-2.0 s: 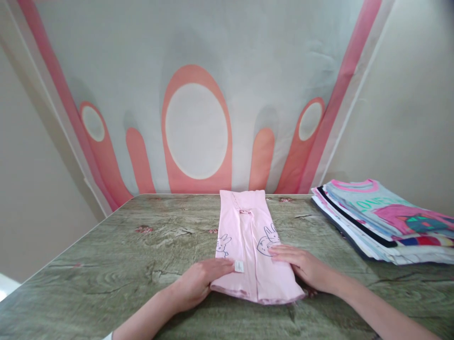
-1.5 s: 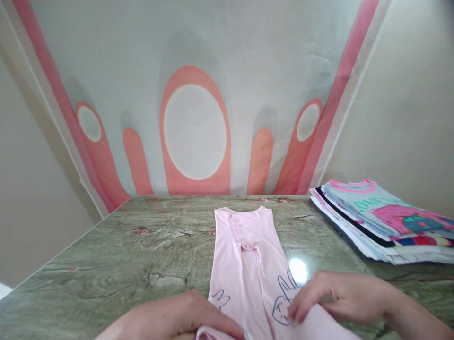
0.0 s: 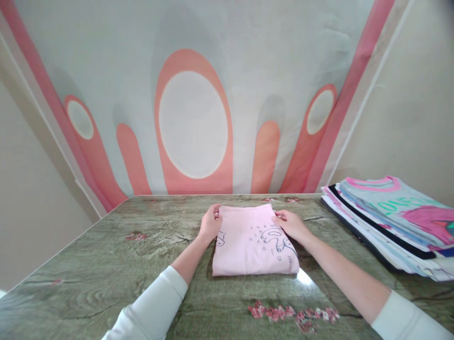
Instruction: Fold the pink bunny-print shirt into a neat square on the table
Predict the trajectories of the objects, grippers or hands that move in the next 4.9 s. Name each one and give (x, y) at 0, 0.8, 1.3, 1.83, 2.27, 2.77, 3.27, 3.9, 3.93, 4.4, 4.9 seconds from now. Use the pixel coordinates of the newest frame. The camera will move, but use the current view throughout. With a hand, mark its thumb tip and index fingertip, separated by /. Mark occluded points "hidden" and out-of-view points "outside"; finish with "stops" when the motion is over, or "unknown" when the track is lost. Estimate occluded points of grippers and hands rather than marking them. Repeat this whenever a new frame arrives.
pink bunny-print shirt: (252, 242) (249, 236) (253, 243) (251, 225) (251, 217) (264, 251) (257, 260) (254, 258) (255, 259) (254, 256) (258, 253)
left hand: (221, 218)/(221, 206) (288, 290)/(293, 263) (227, 222)/(227, 215) (226, 206)/(224, 198) (228, 195)/(228, 190) (222, 266)/(232, 272) (230, 299)/(244, 289) (242, 242)/(239, 224) (242, 242)/(239, 224) (241, 243)/(239, 225) (249, 239)/(244, 226)
right hand: (274, 219)/(273, 216) (282, 217)/(278, 214) (274, 215)/(275, 210) (265, 204)/(268, 197) (263, 196)/(262, 193) (336, 269)/(329, 268) unknown

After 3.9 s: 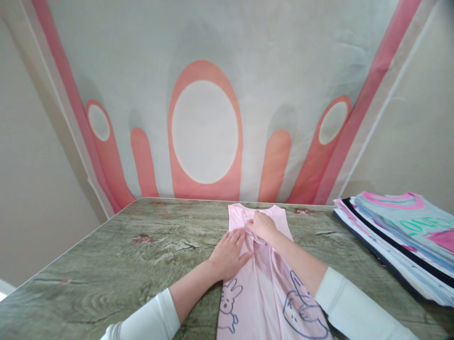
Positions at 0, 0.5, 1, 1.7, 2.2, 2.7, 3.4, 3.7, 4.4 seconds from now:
pink bunny-print shirt: (264, 272) (263, 269) (267, 266) (264, 265) (262, 265) (263, 264) stops
left hand: (251, 253)/(248, 233) (250, 254)/(247, 234) (258, 250)/(253, 236) (253, 242)/(251, 239) (258, 247)/(251, 233) (254, 243)/(256, 231) (244, 214)/(244, 203) (247, 219)/(244, 208) (242, 215)/(243, 206)
right hand: (250, 222)/(253, 220) (273, 215)/(270, 215) (294, 220)/(295, 213) (259, 215)/(262, 217) (258, 204)/(258, 199) (270, 208)/(264, 206) (271, 213)/(265, 213) (273, 214)/(267, 215) (272, 215)/(268, 216)

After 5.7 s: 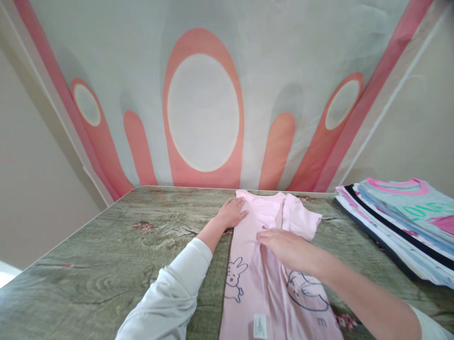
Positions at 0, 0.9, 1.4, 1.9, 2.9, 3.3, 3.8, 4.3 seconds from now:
left hand: (248, 212)/(246, 201) (244, 209)/(243, 199) (243, 207)/(243, 200) (259, 219)/(256, 207) (258, 216)/(255, 206) (269, 229)/(270, 213) (269, 228)/(267, 210) (270, 224)/(268, 225)
right hand: (271, 245)/(256, 245) (230, 264)/(228, 234) (242, 318)/(226, 270) (249, 333)/(240, 283) (265, 240)/(263, 244) (276, 199)/(273, 199) stops

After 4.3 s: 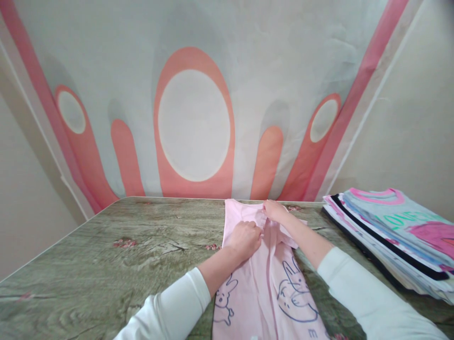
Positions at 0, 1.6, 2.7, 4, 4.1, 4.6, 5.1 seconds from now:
pink bunny-print shirt: (258, 268) (269, 267) (265, 260) stops
left hand: (261, 236)/(259, 238) (226, 218)/(228, 218) (224, 210)/(228, 208) (227, 208)/(223, 209) stops
right hand: (265, 210)/(265, 210) (230, 225)/(227, 216) unknown

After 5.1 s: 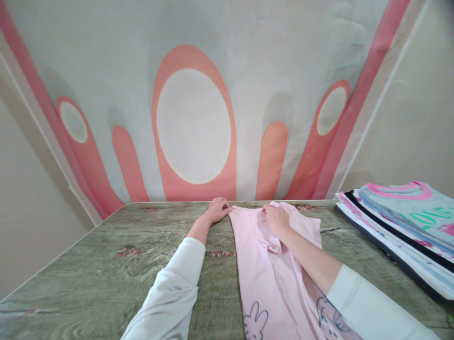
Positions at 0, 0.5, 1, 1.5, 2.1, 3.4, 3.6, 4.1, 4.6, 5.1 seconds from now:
pink bunny-print shirt: (277, 269) (277, 271) (278, 275) (278, 275) (278, 275) (279, 273) (280, 273) (277, 274) (274, 268) (264, 268)
left hand: (231, 209)/(228, 208) (254, 227)/(252, 216) (254, 228)/(252, 214) (255, 229)/(254, 216) (255, 226)/(251, 212) (281, 247)/(278, 230) (292, 259)/(286, 234) (266, 217)/(275, 216) unknown
right hand: (264, 211)/(264, 212) (268, 209)/(265, 209) (258, 237)/(255, 224) (265, 231)/(262, 224) (271, 250)/(259, 239) (308, 222)/(315, 221) (310, 221)/(313, 221) (278, 198)/(280, 194) (284, 201)/(280, 195) (286, 213)/(275, 206)

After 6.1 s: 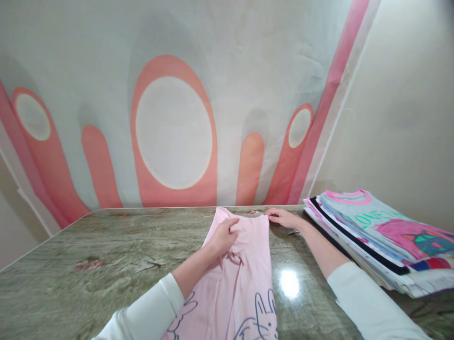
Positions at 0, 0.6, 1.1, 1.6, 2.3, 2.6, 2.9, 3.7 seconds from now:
left hand: (236, 232)/(239, 220) (232, 231)/(234, 218) (233, 235)/(237, 223) (257, 262)/(254, 258) (267, 279)/(272, 266) (279, 301)/(283, 271) (282, 303)/(279, 269) (286, 313)/(281, 272)
right hand: (268, 218)/(265, 220) (263, 216)/(267, 222) (262, 215)/(266, 218) (265, 216)/(267, 218) (266, 213)/(267, 213) (268, 210)/(270, 210) (267, 222)/(266, 222) (272, 217)/(269, 211)

